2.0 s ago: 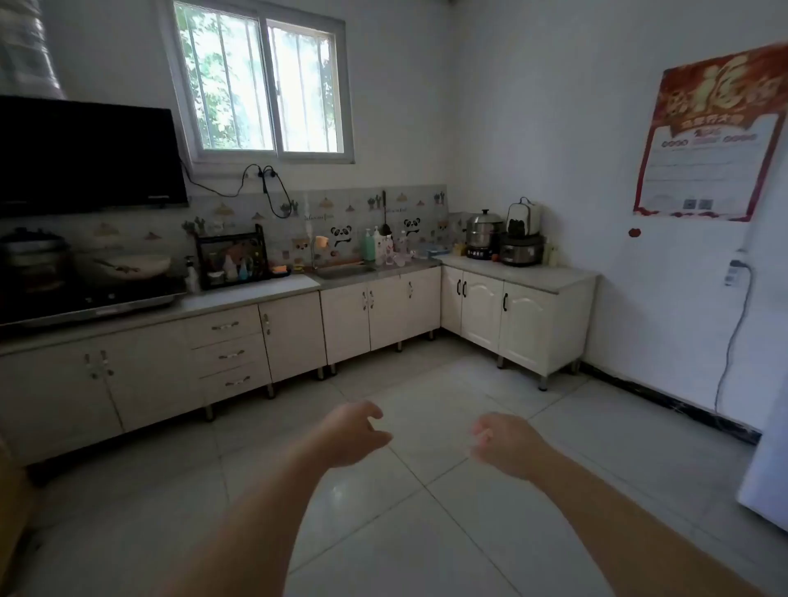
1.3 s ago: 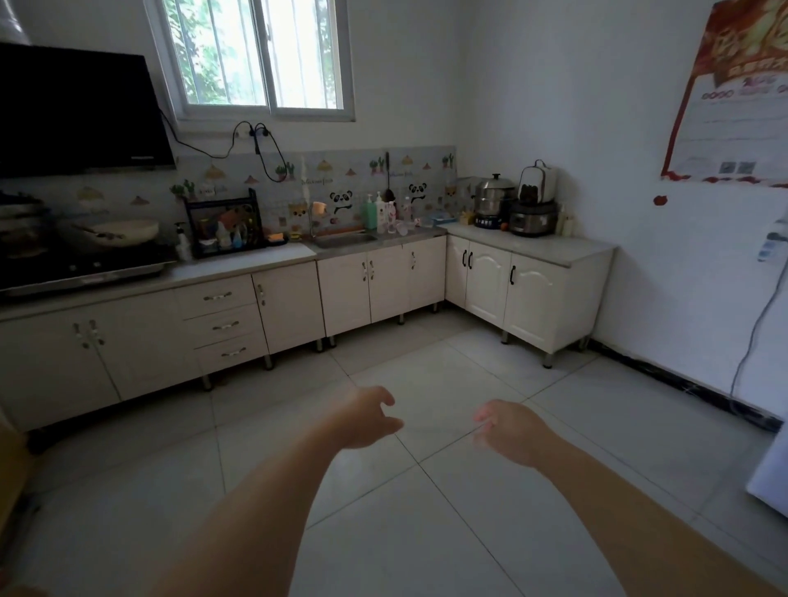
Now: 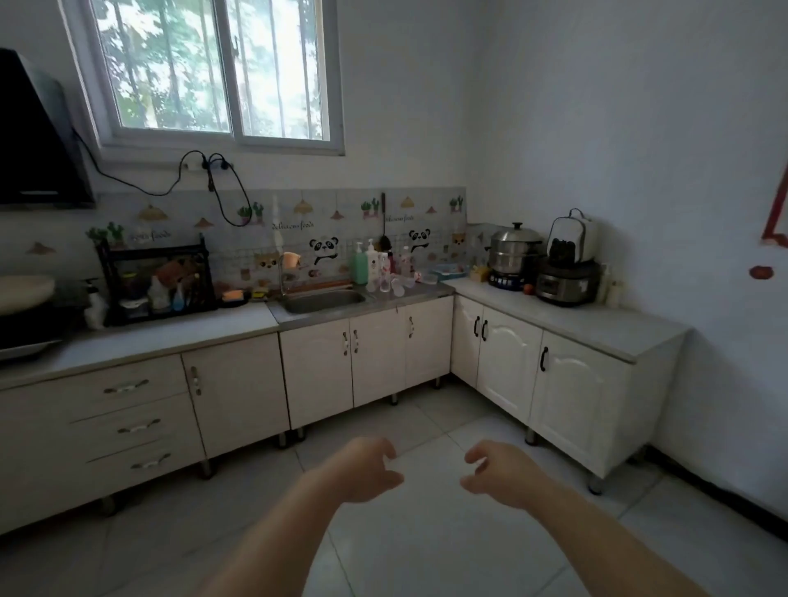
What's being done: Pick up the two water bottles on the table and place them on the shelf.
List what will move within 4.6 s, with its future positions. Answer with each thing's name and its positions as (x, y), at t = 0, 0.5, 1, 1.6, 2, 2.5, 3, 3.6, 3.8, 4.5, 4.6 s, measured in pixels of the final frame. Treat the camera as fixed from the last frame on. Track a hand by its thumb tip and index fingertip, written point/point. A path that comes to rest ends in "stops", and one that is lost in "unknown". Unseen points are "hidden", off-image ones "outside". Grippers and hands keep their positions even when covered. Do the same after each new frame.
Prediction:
left hand: (401, 471)/(392, 450) (398, 361)/(392, 355) (405, 315)/(402, 313) (417, 284)/(413, 282) (419, 270)/(416, 270) (419, 266)/(417, 266) (412, 269)/(406, 268) (402, 284)/(393, 280) stops
right hand: (457, 474)/(465, 454) (436, 365)/(441, 359) (433, 317)/(437, 314) (436, 284)/(438, 284) (433, 271)/(435, 270) (431, 267)/(432, 267) (423, 269)/(422, 269) (409, 274)/(408, 275) (404, 276)/(403, 275) (402, 279)/(404, 280) (405, 283)/(407, 281)

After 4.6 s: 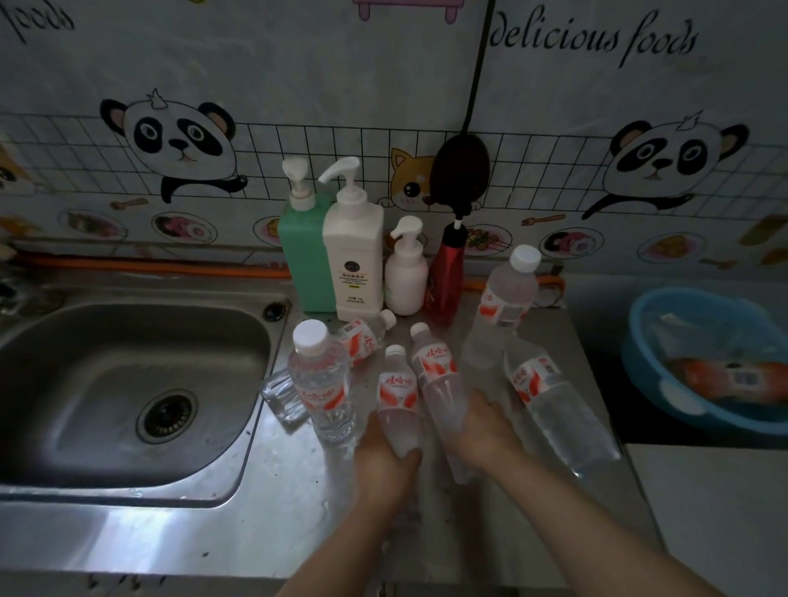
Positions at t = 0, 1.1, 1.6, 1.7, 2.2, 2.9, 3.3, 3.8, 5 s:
clear water bottle with red label: (398, 404) (410, 394) (434, 281) (421, 228) outside hidden hidden outside outside
clear water bottle with red label: (443, 394) (465, 393) (536, 280) (542, 227) outside outside hidden outside outside
left hand: (414, 445)/(390, 415) (444, 422)/(403, 404) (497, 344)/(405, 282) (493, 295)/(384, 221) outside unknown
right hand: (434, 437)/(463, 402) (427, 417)/(455, 397) (483, 342)/(525, 276) (488, 284)/(525, 227) (30, 95)/outside unknown

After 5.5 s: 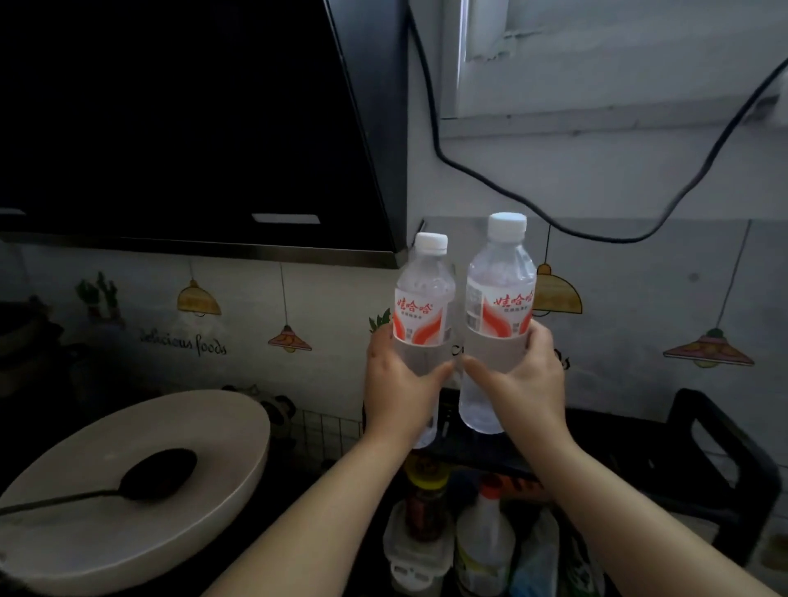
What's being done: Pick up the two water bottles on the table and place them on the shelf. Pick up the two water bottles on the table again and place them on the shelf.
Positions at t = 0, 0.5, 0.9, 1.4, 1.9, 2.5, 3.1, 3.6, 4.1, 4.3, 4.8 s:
clear water bottle with red label: (496, 322) (470, 335) (462, 329) (469, 337) (463, 337) (465, 340) (467, 341) (468, 347) (468, 347) (468, 347) hidden
left hand: (462, 357)/(412, 320) (440, 347)/(402, 319) (444, 344)/(413, 316) (454, 363)/(425, 329) (443, 357)/(418, 327) (436, 349)/(415, 329) (446, 355)/(404, 322) (463, 425)/(428, 373) outside/(490, 572) outside unknown
right hand: (461, 353)/(507, 310) (441, 353)/(486, 330) (436, 352)/(473, 326) (436, 359)/(482, 335) (435, 363)/(478, 333) (441, 367)/(474, 340) (435, 370)/(479, 347) (470, 437)/(512, 381) outside/(593, 575) outside unknown

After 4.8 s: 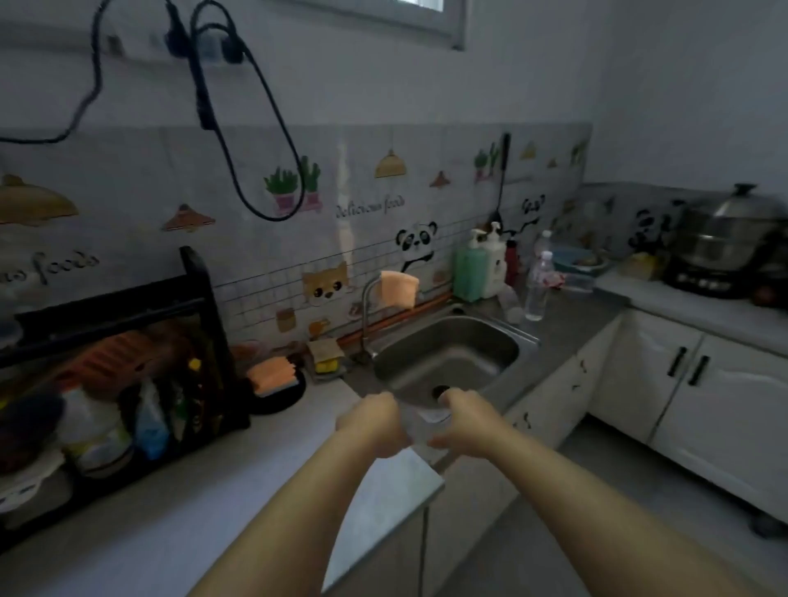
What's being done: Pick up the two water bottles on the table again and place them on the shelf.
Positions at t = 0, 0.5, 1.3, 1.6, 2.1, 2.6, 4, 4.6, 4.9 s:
clear water bottle with red label: (538, 287) (538, 287) (538, 287) (538, 287) (537, 286) (528, 296) (532, 269) (528, 272) (526, 266)
left hand: (409, 434)/(392, 414) (626, 385)/(600, 366) (630, 295)/(615, 291) (600, 286)/(586, 283) (575, 281)/(547, 275) (557, 288)/(529, 277) (553, 262)/(547, 244) (549, 264)/(541, 249) (547, 259)/(541, 243)
right hand: (425, 435)/(440, 401) (643, 381)/(646, 357) (637, 289)/(640, 283) (614, 277)/(611, 269) (586, 275)/(578, 265) (560, 275)/(556, 269) (544, 257)/(534, 247) (533, 267)/(535, 260) (535, 265)/(536, 258)

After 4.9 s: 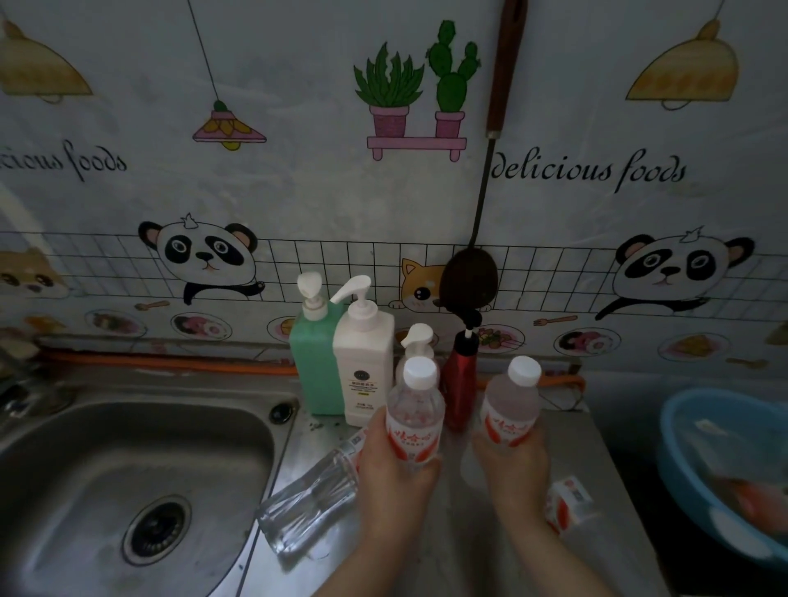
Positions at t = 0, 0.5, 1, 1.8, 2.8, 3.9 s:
clear water bottle with red label: (414, 425) (312, 357) outside hidden outside outside
clear water bottle with red label: (508, 418) (435, 363) outside hidden outside outside
left hand: (443, 458)/(417, 407) (361, 382)/(294, 336) outside unknown
right hand: (470, 434)/(512, 413) (394, 398)/(421, 359) outside unknown

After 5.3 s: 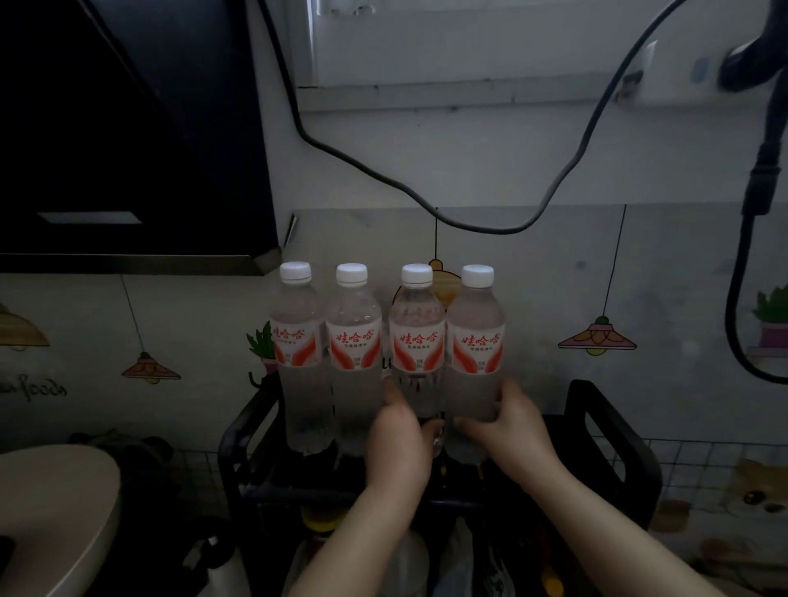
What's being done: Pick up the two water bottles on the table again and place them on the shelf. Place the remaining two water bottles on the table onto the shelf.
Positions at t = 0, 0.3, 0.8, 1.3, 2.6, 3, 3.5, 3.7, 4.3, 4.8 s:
left hand: (433, 409)/(401, 376) (426, 409)/(396, 390) (410, 429)/(389, 405) (411, 459)/(396, 368) (483, 482)/(444, 425) outside unknown
right hand: (457, 415)/(476, 389) (453, 416)/(471, 381) (447, 414)/(465, 383) (445, 414)/(464, 379) (493, 488)/(515, 422) outside unknown

